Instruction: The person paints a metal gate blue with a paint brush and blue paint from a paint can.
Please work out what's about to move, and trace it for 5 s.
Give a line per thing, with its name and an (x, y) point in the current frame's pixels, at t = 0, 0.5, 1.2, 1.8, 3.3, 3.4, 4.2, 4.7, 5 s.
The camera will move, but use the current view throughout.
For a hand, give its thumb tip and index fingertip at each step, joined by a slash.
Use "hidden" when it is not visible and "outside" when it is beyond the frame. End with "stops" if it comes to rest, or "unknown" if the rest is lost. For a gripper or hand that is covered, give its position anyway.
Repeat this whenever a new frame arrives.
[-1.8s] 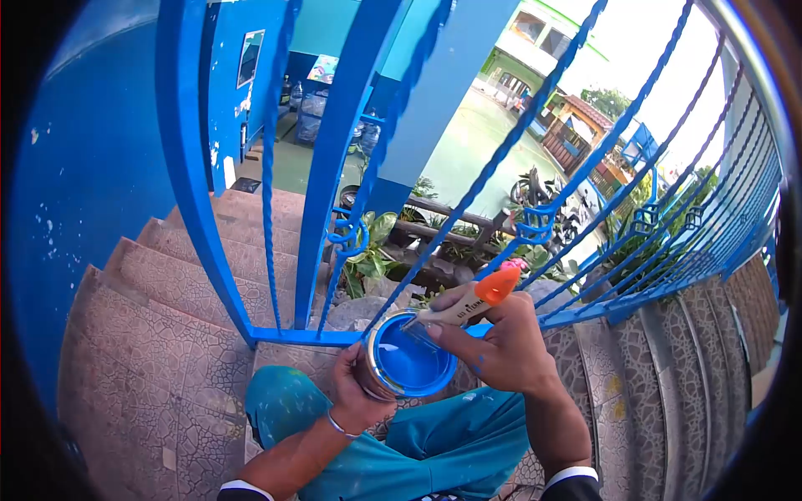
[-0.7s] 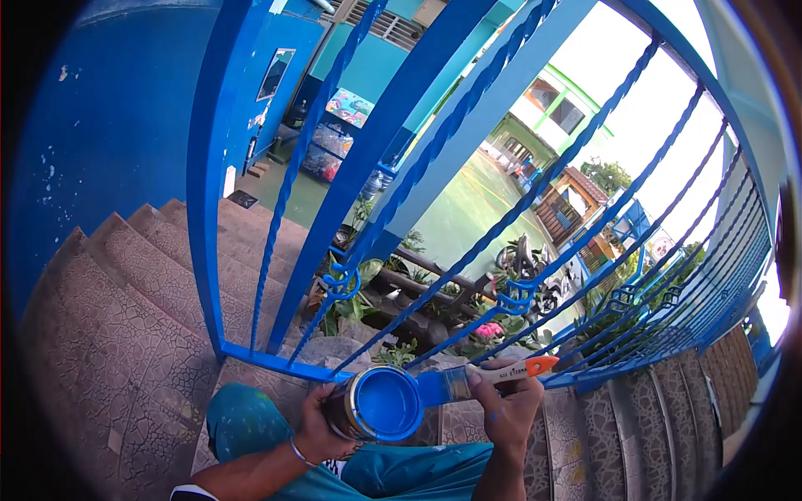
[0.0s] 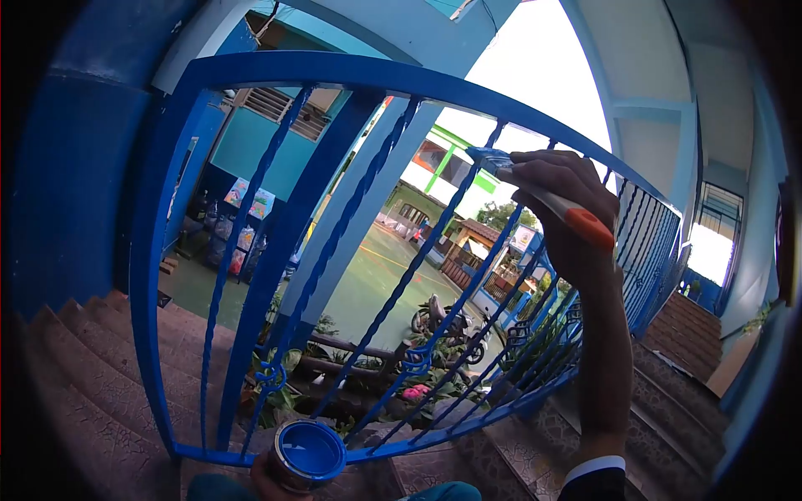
open can of blue paint: (307, 455) (311, 457) (308, 455) (308, 454) (290, 451) (291, 453) (284, 460) (281, 466) (288, 460)
paint brush with orange-tipped handle: (539, 192) (489, 185) (497, 125) (471, 183) (539, 110) (494, 146) (437, 253) (436, 305) (434, 354)
left hand: (262, 449)/(288, 439) (266, 451)/(293, 443) (262, 451)/(289, 440) (260, 449)/(289, 440) (254, 451)/(302, 445) (255, 453)/(302, 444) (236, 462)/(277, 443) (232, 468)/(268, 444) (236, 462)/(273, 439)
right hand: (512, 197)/(509, 173) (499, 181)/(481, 172) (497, 139)/(491, 131) (478, 176)/(458, 171) (528, 130)/(530, 123) (503, 146)/(503, 141) (450, 245)/(431, 232) (426, 315)/(417, 291) (434, 359)/(419, 351)

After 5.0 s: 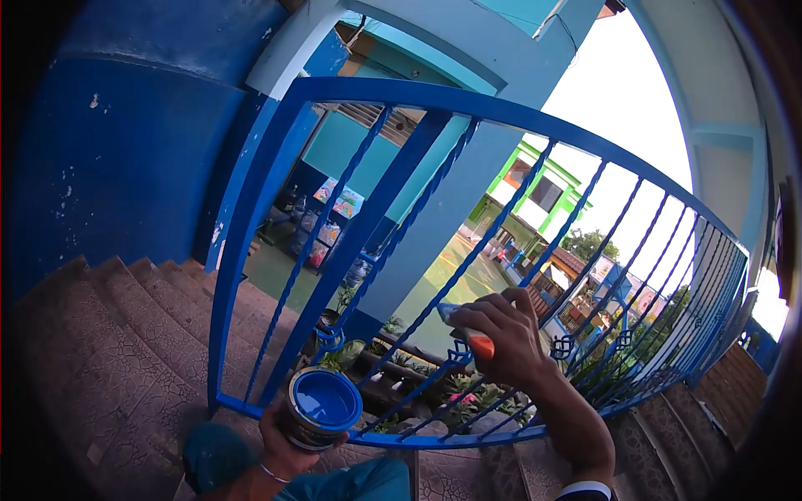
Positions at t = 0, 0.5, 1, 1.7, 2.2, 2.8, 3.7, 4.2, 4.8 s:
open can of blue paint: (321, 407) (343, 391) (328, 387) (310, 386) (305, 374) (290, 359) (284, 351) (281, 347) (275, 343)
paint brush with orange-tipped handle: (466, 329) (441, 264) (439, 244) (404, 338) (396, 346) (380, 368) (369, 370) (386, 361) (352, 395)
left hand: (274, 397)/(315, 387) (300, 376)/(342, 371) (283, 372)/(321, 365) (264, 370)/(303, 364) (253, 361)/(292, 354) (242, 348)/(279, 339) (235, 343)/(273, 334) (234, 340)/(271, 332) (227, 337)/(265, 327)
right hand: (467, 336)/(453, 322) (457, 265)/(456, 261) (460, 239)/(450, 233) (420, 329)/(410, 317) (410, 339)/(400, 322) (392, 359)/(380, 343) (378, 370)/(366, 351) (387, 372)/(372, 353) (362, 398)/(345, 384)

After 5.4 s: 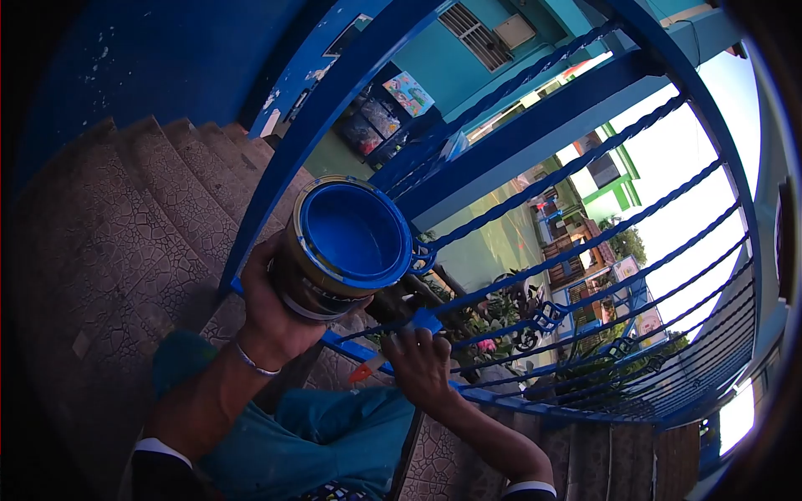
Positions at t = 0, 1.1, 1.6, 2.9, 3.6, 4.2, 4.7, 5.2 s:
open can of blue paint: (343, 247) (335, 249) (325, 250) (324, 242) (330, 248) (329, 245) stops
paint brush with orange-tipped handle: (391, 349) (378, 362) (360, 370) (360, 345) (351, 348) (333, 349) (329, 342) (322, 352)
left hand: (268, 227)/(329, 220) (255, 232)/(322, 226) (245, 237)/(312, 226) (253, 240)/(312, 224) (252, 239)/(316, 227) (249, 236)/(313, 226) (248, 234)/(311, 224) (260, 240)/(313, 226)
right hand: (399, 356)/(392, 342) (389, 370)/(374, 356) (372, 373)/(360, 359) (366, 354)/(357, 336) (357, 358)/(349, 344) (334, 356)/(332, 345) (328, 355)/(323, 343) (326, 362)/(318, 349)

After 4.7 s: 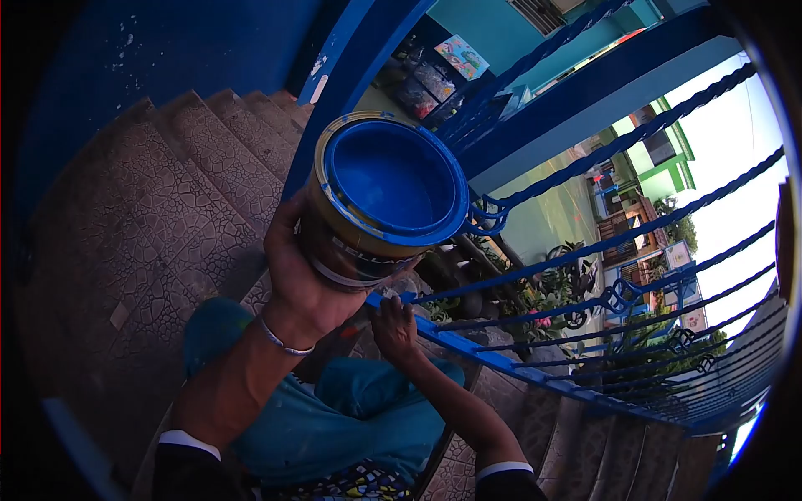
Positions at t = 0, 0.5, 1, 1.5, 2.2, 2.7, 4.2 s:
open can of blue paint: (385, 197) (379, 195) (376, 197) (363, 202) (353, 196) (363, 203) (393, 204)
paint brush with orange-tipped handle: (380, 309) (371, 321) (415, 342) (429, 341) (388, 333) (394, 338) (467, 349)
left hand: (284, 187)/(362, 175) (298, 192)/(364, 176) (297, 194)/(371, 179) (318, 193)/(393, 196) (312, 191)/(384, 188) (326, 196)/(394, 194) (308, 197)/(381, 178)
right hand: (377, 324)/(373, 311) (374, 332)/(368, 317) (405, 336)/(412, 331) (415, 335)/(423, 330) (380, 348)/(379, 341) (390, 346)/(387, 336) (451, 344)/(460, 343)

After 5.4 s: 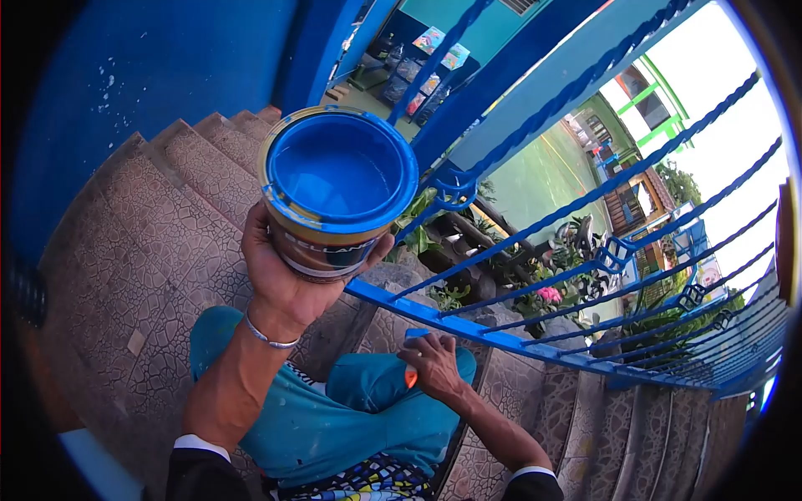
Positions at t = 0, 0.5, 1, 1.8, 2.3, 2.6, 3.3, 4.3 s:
open can of blue paint: (336, 188) (402, 237) (462, 310) (489, 336) (474, 341) (475, 334) (481, 345) (467, 397)
paint brush with orange-tipped handle: (414, 356) (532, 379) (560, 385) (631, 334) (567, 325) (584, 316) (602, 338) (496, 357)
left hand: (268, 195)/(335, 172) (370, 225)/(439, 230) (458, 304)/(487, 290) (456, 301)/(491, 307) (441, 305)/(473, 313) (440, 297)/(474, 307) (447, 307)/(478, 316) (430, 352)/(464, 364)
right hand: (410, 365)/(404, 356) (536, 378)/(531, 366) (565, 383)/(562, 370) (601, 345)/(613, 321) (541, 336)/(549, 314) (559, 322)/(564, 303) (592, 336)/(597, 323) (482, 354)/(494, 349)

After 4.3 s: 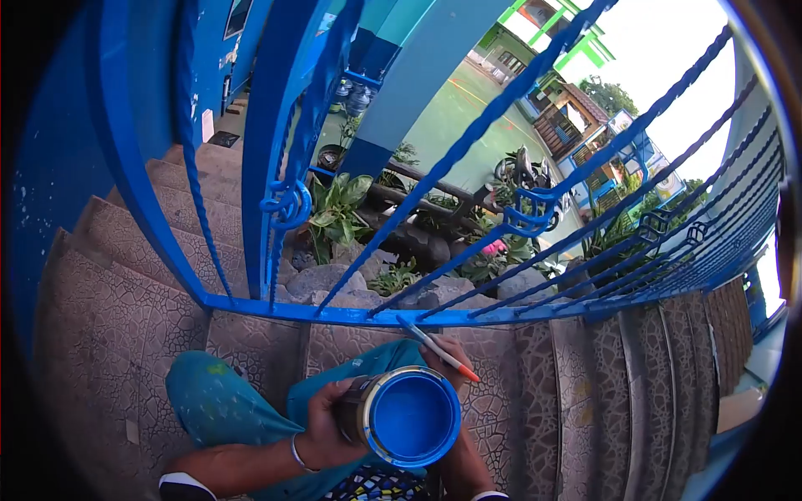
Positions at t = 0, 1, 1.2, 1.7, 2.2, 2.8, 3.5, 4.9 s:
open can of blue paint: (401, 416) (198, 326) (161, 329) (167, 323) (168, 322) (180, 320) (207, 315) (208, 316)
paint brush with orange-tipped handle: (436, 348) (352, 366) (334, 328) (346, 333) (369, 346) (391, 341) hidden (353, 345)
left hand: (343, 379)/(387, 380) (161, 334)/(225, 300) (130, 339)/(189, 300) (136, 338)/(195, 292) (143, 330)/(204, 299) (133, 338)/(191, 299) (151, 337)/(173, 309) (147, 335)/(186, 300)
right hand: (421, 349)/(431, 341) (359, 356)/(350, 342) (339, 332)/(342, 324) (345, 338)/(349, 327) (370, 345)/(359, 332) (383, 340)/(383, 329) (342, 325)/(342, 318) (360, 338)/(363, 331)

